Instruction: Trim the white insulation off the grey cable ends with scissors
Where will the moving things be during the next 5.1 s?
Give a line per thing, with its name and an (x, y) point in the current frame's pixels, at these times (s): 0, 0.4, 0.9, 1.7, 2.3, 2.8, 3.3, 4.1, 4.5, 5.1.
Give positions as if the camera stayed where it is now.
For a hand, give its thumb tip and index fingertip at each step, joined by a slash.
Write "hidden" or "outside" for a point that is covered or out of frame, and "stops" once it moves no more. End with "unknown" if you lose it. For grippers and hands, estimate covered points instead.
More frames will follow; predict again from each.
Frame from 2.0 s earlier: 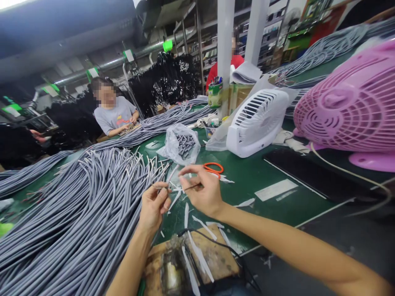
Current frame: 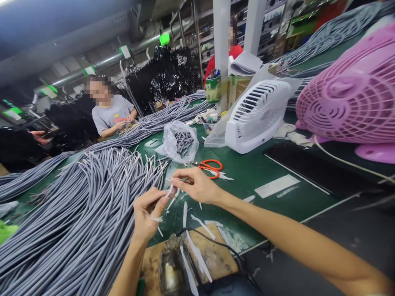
grey cable: (167, 197) (168, 197) (165, 192) (163, 190) (164, 190) (168, 195) (171, 194) (161, 187) (163, 187) (166, 197)
thin metal pick: (186, 180) (183, 182) (181, 190) (184, 189) (184, 192) (185, 187) (185, 184) (184, 182) (189, 169) (180, 179)
left hand: (170, 196)/(175, 195) (168, 197)/(175, 192) (162, 193)/(167, 187) (159, 194)/(164, 186) (160, 194)/(164, 187) (170, 197)/(173, 193) (171, 196)/(177, 194) (164, 187)/(168, 193) (164, 191)/(170, 185) (164, 188)/(173, 202)
right hand: (171, 182)/(173, 190) (168, 185)/(181, 195) (164, 191)/(185, 199) (170, 183)/(172, 187) (171, 185)/(173, 188) (179, 175)/(180, 178) (174, 187)/(177, 192) (172, 181)/(177, 187) (179, 171)/(182, 176) (170, 194)/(159, 175)

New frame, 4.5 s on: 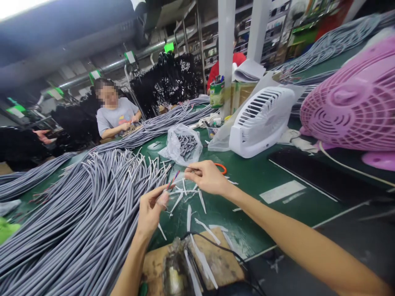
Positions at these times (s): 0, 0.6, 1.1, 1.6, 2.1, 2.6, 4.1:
orange-handled scissors: (220, 169) (220, 169) (220, 169) (220, 169) (220, 169) (206, 173) (186, 191)
grey cable: (168, 188) (171, 198) (172, 203) (177, 194) (178, 191) (166, 186) (151, 197)
thin metal pick: (194, 172) (185, 181) (189, 184) (192, 189) (192, 169) hidden hidden
left hand: (169, 192)/(175, 187) (169, 190)/(178, 204) (174, 190)/(177, 209) (177, 196)/(180, 206) (178, 194)/(180, 193) (167, 188)/(169, 179) (156, 198)/(156, 211)
right hand: (183, 173)/(186, 178) (175, 195)/(164, 177) (173, 196)/(175, 194) (181, 183)/(185, 193) (183, 172)/(188, 180) (209, 174)/(205, 172) (174, 196)/(186, 191)

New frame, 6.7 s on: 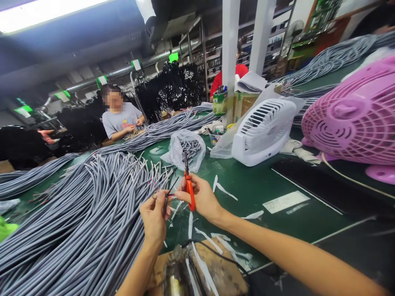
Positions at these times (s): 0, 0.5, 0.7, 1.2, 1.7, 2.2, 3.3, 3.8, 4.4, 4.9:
orange-handled scissors: (189, 187) (183, 201) (182, 200) (184, 201) (186, 201) (187, 196) (213, 200) (221, 184) stops
grey cable: (165, 200) (158, 195) (160, 196) (160, 198) (161, 199) (164, 200) outside hidden hidden hidden
grey cable: hidden hidden hidden hidden hidden hidden hidden hidden (155, 197) (175, 189)
thin metal pick: hidden hidden hidden hidden hidden hidden hidden (193, 199) (193, 176) (198, 168)
left hand: (165, 190)/(169, 195) (162, 199)/(160, 206) (166, 200)/(163, 211) (169, 196)/(162, 209) (168, 197)/(162, 210) (175, 199)/(164, 187) outside (152, 245)/(157, 241) (158, 199)/(161, 193) (177, 187)/(183, 187)
right hand: (171, 194)/(183, 187) (171, 203)/(185, 200) (172, 200)/(184, 202) (181, 201)/(187, 205) (178, 202)/(189, 207) (171, 209)/(180, 193) (208, 190)/(209, 186) (201, 195)/(194, 192) (204, 186)/(195, 185) (190, 166)/(187, 175)

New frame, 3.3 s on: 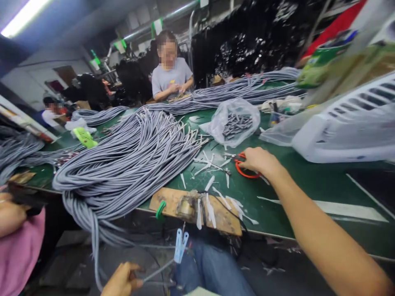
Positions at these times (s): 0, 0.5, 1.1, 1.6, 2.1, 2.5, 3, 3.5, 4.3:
orange-handled scissors: (243, 164) (253, 148) stops
grey cable: hidden hidden (186, 152) (207, 148) (213, 145) (219, 148) (215, 147) (209, 146) (210, 147)
thin metal pick: hidden (219, 165) (228, 146) (240, 134) (247, 133) (260, 141) (242, 143) (231, 153) (227, 157)
left hand: (140, 284)/(141, 274) (176, 179)/(180, 179) (188, 154)/(191, 151) (210, 146)/(215, 149) (213, 148)/(218, 146) (215, 150)/(219, 156) (216, 148)/(219, 151) (209, 149)/(212, 146) (211, 148)/(214, 148)
right hand: (239, 162)/(241, 160) (229, 164)/(222, 161) (236, 157)/(227, 155) (232, 129)/(224, 139) (242, 134)/(234, 134) (232, 132)/(226, 137) (220, 138)/(222, 137) (222, 144)/(217, 150) (218, 146)/(214, 153)

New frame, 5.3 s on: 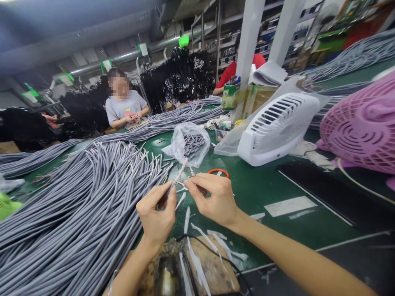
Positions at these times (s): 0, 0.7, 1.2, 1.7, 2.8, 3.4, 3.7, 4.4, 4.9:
grey cable: (173, 185) (177, 188) (164, 177) (173, 183) (173, 181) (176, 186) (175, 187) (179, 184) (169, 181)
thin metal pick: (199, 189) (199, 195) (174, 236) (195, 191) (196, 188) (195, 193) (197, 193) (197, 181) (194, 188)
left hand: (175, 189)/(177, 183) (178, 190)/(181, 184) (167, 181)/(170, 179) (175, 186)/(177, 183) (175, 183)/(179, 189) (177, 185)/(177, 198) (178, 185)/(178, 194) (180, 185)/(178, 197) (172, 184)/(172, 179)
right hand: (187, 181)/(186, 191) (185, 185)/(185, 194) (177, 212)/(178, 216) (184, 182)/(183, 190) (184, 178)/(184, 187) (183, 186)/(182, 193) (183, 183)/(181, 192) (181, 178)/(179, 183) (187, 176)/(185, 185)

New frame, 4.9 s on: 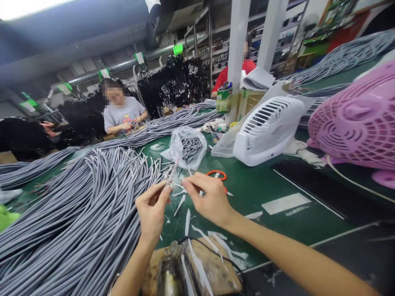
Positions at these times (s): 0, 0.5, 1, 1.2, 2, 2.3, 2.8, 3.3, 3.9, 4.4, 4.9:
grey cable: (169, 183) (176, 188) (171, 185) (171, 186) (174, 187) (176, 187) (172, 184) (178, 192) (178, 188) (192, 201) (174, 187)
thin metal pick: (193, 190) (194, 193) (196, 190) (194, 193) (196, 189) (197, 187) (193, 182) (196, 183) (201, 183) (203, 173) (197, 180)
left hand: (171, 186)/(171, 182) (175, 193)/(179, 185) (170, 189)/(173, 182) (170, 192)/(174, 183) (173, 192)/(177, 186) (173, 192)/(176, 185) (170, 185)/(171, 202) (178, 190)/(176, 207) (180, 191)/(177, 185) (184, 204)/(189, 208) (179, 191)/(162, 202)
right hand: (185, 178)/(183, 187) (182, 185)/(186, 198) (186, 181)/(188, 191) (183, 186)/(183, 194) (182, 185)/(182, 193) (184, 186)/(182, 196) (178, 189)/(180, 162) (180, 194)/(180, 167) (179, 187)/(188, 172) (187, 170)/(194, 168) (177, 186)/(181, 167)

